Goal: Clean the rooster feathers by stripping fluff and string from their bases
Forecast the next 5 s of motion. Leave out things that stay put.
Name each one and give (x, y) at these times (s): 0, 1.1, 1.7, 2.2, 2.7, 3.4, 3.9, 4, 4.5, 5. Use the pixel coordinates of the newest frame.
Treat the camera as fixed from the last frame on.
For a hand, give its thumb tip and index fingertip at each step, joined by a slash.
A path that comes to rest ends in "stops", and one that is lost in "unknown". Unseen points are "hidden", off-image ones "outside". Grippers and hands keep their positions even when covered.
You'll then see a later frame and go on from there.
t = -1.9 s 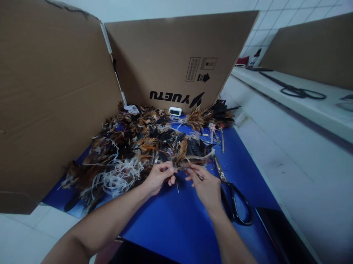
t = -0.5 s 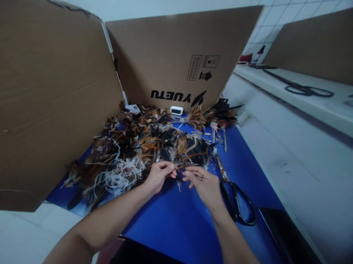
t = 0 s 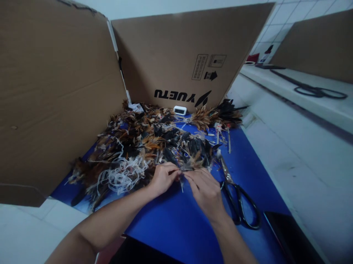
small tuft of brown rooster feathers: (188, 167) (193, 172) (185, 170) (190, 177) (189, 178) (189, 183) stops
left hand: (182, 171)/(182, 179) (185, 172)/(184, 177) (181, 173)/(181, 182) (185, 178)/(183, 186) (186, 178)/(186, 181) (185, 178)/(185, 181) (187, 176)/(184, 178) (187, 176)/(185, 178) (186, 178)/(185, 179) (183, 177)/(183, 178)
right hand: (189, 177)/(182, 174) (188, 174)/(189, 175) (185, 178)/(180, 178) (188, 175)/(185, 174) (188, 173)/(189, 174) (187, 174)/(190, 174) stops

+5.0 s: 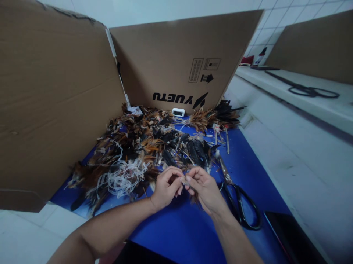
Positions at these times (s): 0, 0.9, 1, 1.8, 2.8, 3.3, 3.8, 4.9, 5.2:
small tuft of brown rooster feathers: (187, 187) (190, 186) (189, 186) (189, 187) (188, 189) (188, 189) (188, 187) (190, 196) (190, 197)
left hand: (182, 178)/(182, 179) (186, 178)/(184, 181) (186, 178)/(184, 180) (186, 179)/(179, 173) (189, 185)/(182, 177) (190, 185)/(184, 179) (190, 184)/(185, 179) (186, 189)/(188, 176) (186, 189)/(187, 175)
right hand: (187, 176)/(190, 177) (188, 176)/(192, 175) (190, 176)/(192, 175) (192, 180)/(192, 177) (191, 183)/(183, 184) (192, 181)/(188, 184) (192, 182)/(191, 182) (188, 184)/(195, 182) (186, 185)/(190, 181)

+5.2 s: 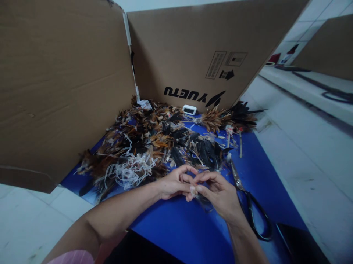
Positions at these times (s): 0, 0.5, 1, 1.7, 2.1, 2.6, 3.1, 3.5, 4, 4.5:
small tuft of brown rooster feathers: (201, 198) (201, 200) (199, 194) (199, 190) (199, 190) (198, 188) (195, 185) (193, 186) (193, 191) (192, 189)
left hand: (197, 189)/(198, 175) (198, 190)/(198, 174) (197, 185)/(196, 178) (198, 180)/(195, 180) (200, 181)/(195, 181) (199, 180)/(193, 178) (198, 179)/(190, 175) (196, 180)/(189, 175) stops
right hand: (196, 185)/(201, 181) (195, 186)/(199, 183) (197, 182)/(203, 179) (199, 179)/(206, 177) (201, 179)/(207, 177) (199, 183)/(202, 179) (199, 184)/(195, 177) (199, 183)/(197, 181) (197, 180)/(201, 177) (196, 179)/(202, 177)

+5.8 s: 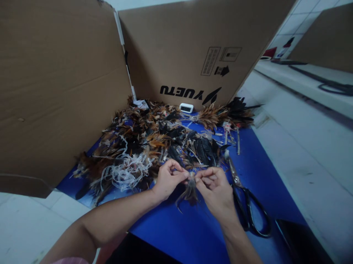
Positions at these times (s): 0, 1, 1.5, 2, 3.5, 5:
small tuft of brown rooster feathers: (190, 188) (191, 187) (189, 183) (191, 180) (192, 176) (191, 172)
left hand: (191, 173)/(180, 171) (189, 172)/(179, 170) (188, 171)/(179, 169) (190, 174)/(188, 168) (189, 174)/(188, 175) (188, 179)/(192, 178)
right hand: (194, 176)/(205, 176) (195, 175)/(204, 175) (193, 178)/(199, 175) (196, 177)/(197, 175) (198, 177)/(197, 176) (199, 182)/(201, 180)

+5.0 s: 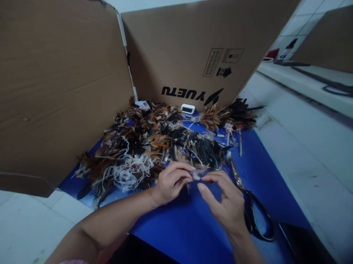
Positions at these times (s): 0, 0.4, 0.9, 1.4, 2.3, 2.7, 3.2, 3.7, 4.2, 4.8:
small tuft of brown rooster feathers: (193, 173) (192, 163) (196, 160) (192, 161) (196, 165) (199, 161) (198, 169) (193, 183) (192, 188) (196, 196)
left hand: (190, 180)/(194, 180) (192, 186)/(198, 184) (196, 184)/(193, 178) (191, 176)/(190, 180) (193, 178)/(193, 182) (193, 179)/(193, 180) (193, 180)/(192, 182) (190, 172)/(188, 176) (194, 177)/(190, 177) (196, 184)/(191, 175)
right hand: (201, 183)/(203, 182) (201, 182)/(200, 187) (205, 178)/(204, 182) (198, 181)/(197, 183) (200, 177)/(200, 180) (202, 176)/(204, 179) (199, 179)/(202, 182) (198, 179)/(200, 181) (195, 180)/(196, 183) (194, 187)/(196, 186)

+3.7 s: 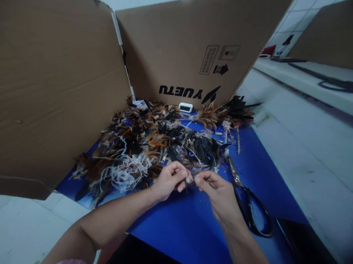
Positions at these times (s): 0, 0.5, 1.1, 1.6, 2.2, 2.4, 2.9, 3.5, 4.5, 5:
small tuft of brown rooster feathers: (190, 182) (190, 187) (193, 195) (194, 200) (193, 197) (193, 196) (193, 193) (193, 187) (193, 188) (195, 189)
left hand: (187, 171)/(185, 175) (191, 175)/(188, 176) (193, 183)/(188, 174) (193, 188)/(191, 176) (194, 184)/(192, 178) (193, 184)/(195, 179) (194, 182)/(191, 181) (194, 179)/(189, 178) (195, 185)/(192, 184) (196, 187)/(193, 185)
right hand: (195, 177)/(197, 180) (192, 179)/(193, 181) (191, 185)/(193, 184) (190, 190)/(189, 186) (191, 184)/(194, 189) (192, 183)/(195, 189) (193, 180)/(196, 187) (198, 178)/(198, 183) (195, 182)/(198, 190) (199, 180)/(201, 190)

